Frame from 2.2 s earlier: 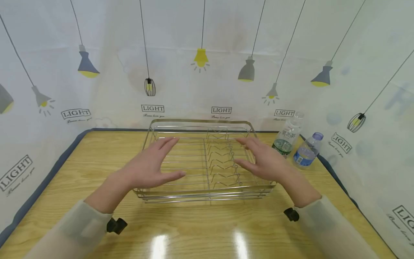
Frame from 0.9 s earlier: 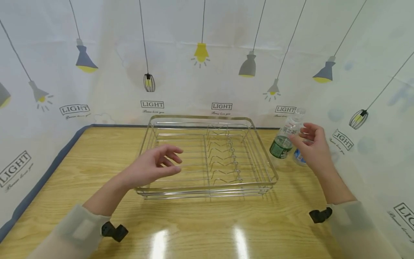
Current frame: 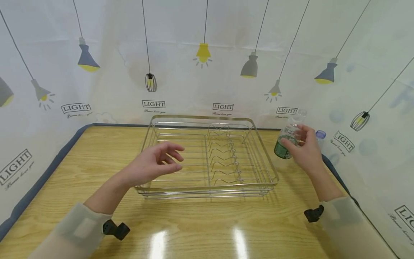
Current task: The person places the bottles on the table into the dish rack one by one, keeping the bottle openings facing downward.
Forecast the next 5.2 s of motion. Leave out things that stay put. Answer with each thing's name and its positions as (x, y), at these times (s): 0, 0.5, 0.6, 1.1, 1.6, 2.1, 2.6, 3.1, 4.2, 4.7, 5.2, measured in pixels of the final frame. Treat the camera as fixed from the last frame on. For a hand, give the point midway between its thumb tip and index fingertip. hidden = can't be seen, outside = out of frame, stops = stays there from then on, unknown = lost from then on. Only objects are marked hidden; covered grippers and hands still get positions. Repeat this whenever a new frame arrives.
clear bottle with green label: (286, 143) (290, 134) (290, 131) (272, 125) (245, 126) (225, 128) (213, 131) (208, 134) (201, 131) (206, 133) (209, 134)
left hand: (185, 157) (186, 156) (186, 155) (189, 151) (198, 141) (203, 124) (205, 123) (195, 123) (182, 125) (180, 127) (181, 132)
right hand: (287, 131) (290, 119) (289, 116) (269, 112) (242, 115) (220, 122) (208, 128) (216, 131) (228, 137) (234, 134) (237, 131)

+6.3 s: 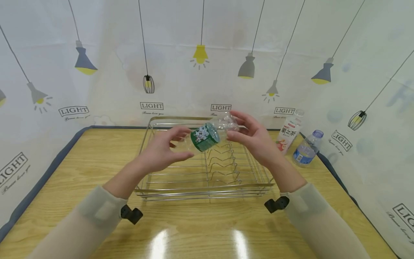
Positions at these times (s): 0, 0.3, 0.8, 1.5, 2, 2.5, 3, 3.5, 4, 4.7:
clear bottle with green label: (202, 140) (202, 135) (199, 130) (200, 130) (200, 128) (199, 113) (189, 100) (173, 95) (167, 99) (163, 115)
left hand: (194, 142) (194, 141) (193, 135) (197, 136) (189, 138) (160, 148) (139, 160) (143, 169) (145, 170) (146, 170)
right hand: (228, 123) (227, 122) (213, 123) (206, 124) (205, 121) (206, 108) (196, 94) (181, 91) (175, 94) (170, 110)

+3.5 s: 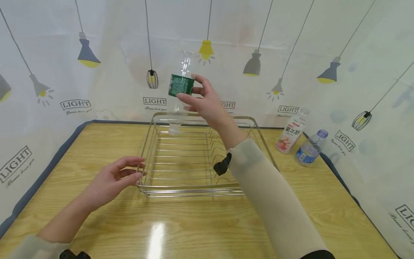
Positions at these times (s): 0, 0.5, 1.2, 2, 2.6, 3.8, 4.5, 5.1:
clear bottle with green label: (180, 91) (173, 95) (168, 112) (166, 116) stops
right hand: (187, 87) (179, 91) (174, 107) (172, 112) (171, 113) (178, 102) (199, 80) (265, 106)

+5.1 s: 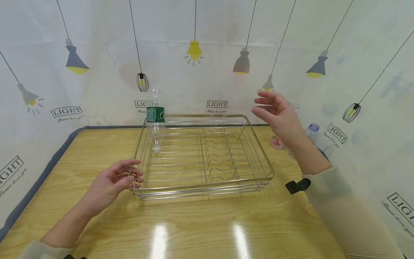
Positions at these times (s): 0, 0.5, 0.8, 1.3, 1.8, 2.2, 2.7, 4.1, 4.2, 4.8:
small bottle with blue label: (306, 139) (306, 139) (306, 139) (306, 139) (304, 142) (305, 140) (301, 127) (214, 133) (210, 135) (201, 136)
left hand: (143, 168) (143, 168) (143, 168) (143, 168) (143, 168) (141, 168) (135, 164) (196, 133) stops
right hand: (253, 103) (304, 113) (316, 121) (308, 134) (302, 138) (303, 136) (298, 125) (219, 132) (215, 135) (209, 138)

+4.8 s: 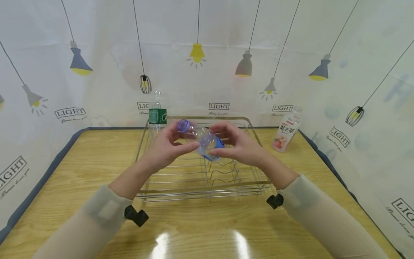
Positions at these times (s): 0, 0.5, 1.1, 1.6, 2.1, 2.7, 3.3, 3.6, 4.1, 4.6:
small bottle with blue label: (203, 140) (200, 138) (198, 144) (198, 145) (198, 142) (194, 129) (198, 130) (198, 131) (196, 130) (198, 117)
left hand: (198, 135) (188, 134) (189, 137) (196, 146) (194, 144) (189, 133) (195, 133) (194, 133) (191, 134) (155, 144)
right hand: (211, 140) (215, 141) (216, 143) (215, 141) (215, 133) (213, 127) (205, 122) (203, 122) (202, 121) (204, 109)

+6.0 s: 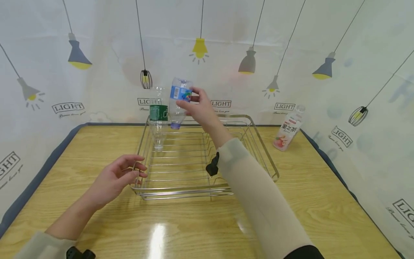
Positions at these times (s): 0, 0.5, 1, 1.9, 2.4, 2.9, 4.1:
small bottle with blue label: (179, 102) (177, 110) (177, 120) (177, 128) stops
right hand: (185, 96) (183, 104) (182, 113) (181, 121) (182, 121) (188, 104) (246, 106)

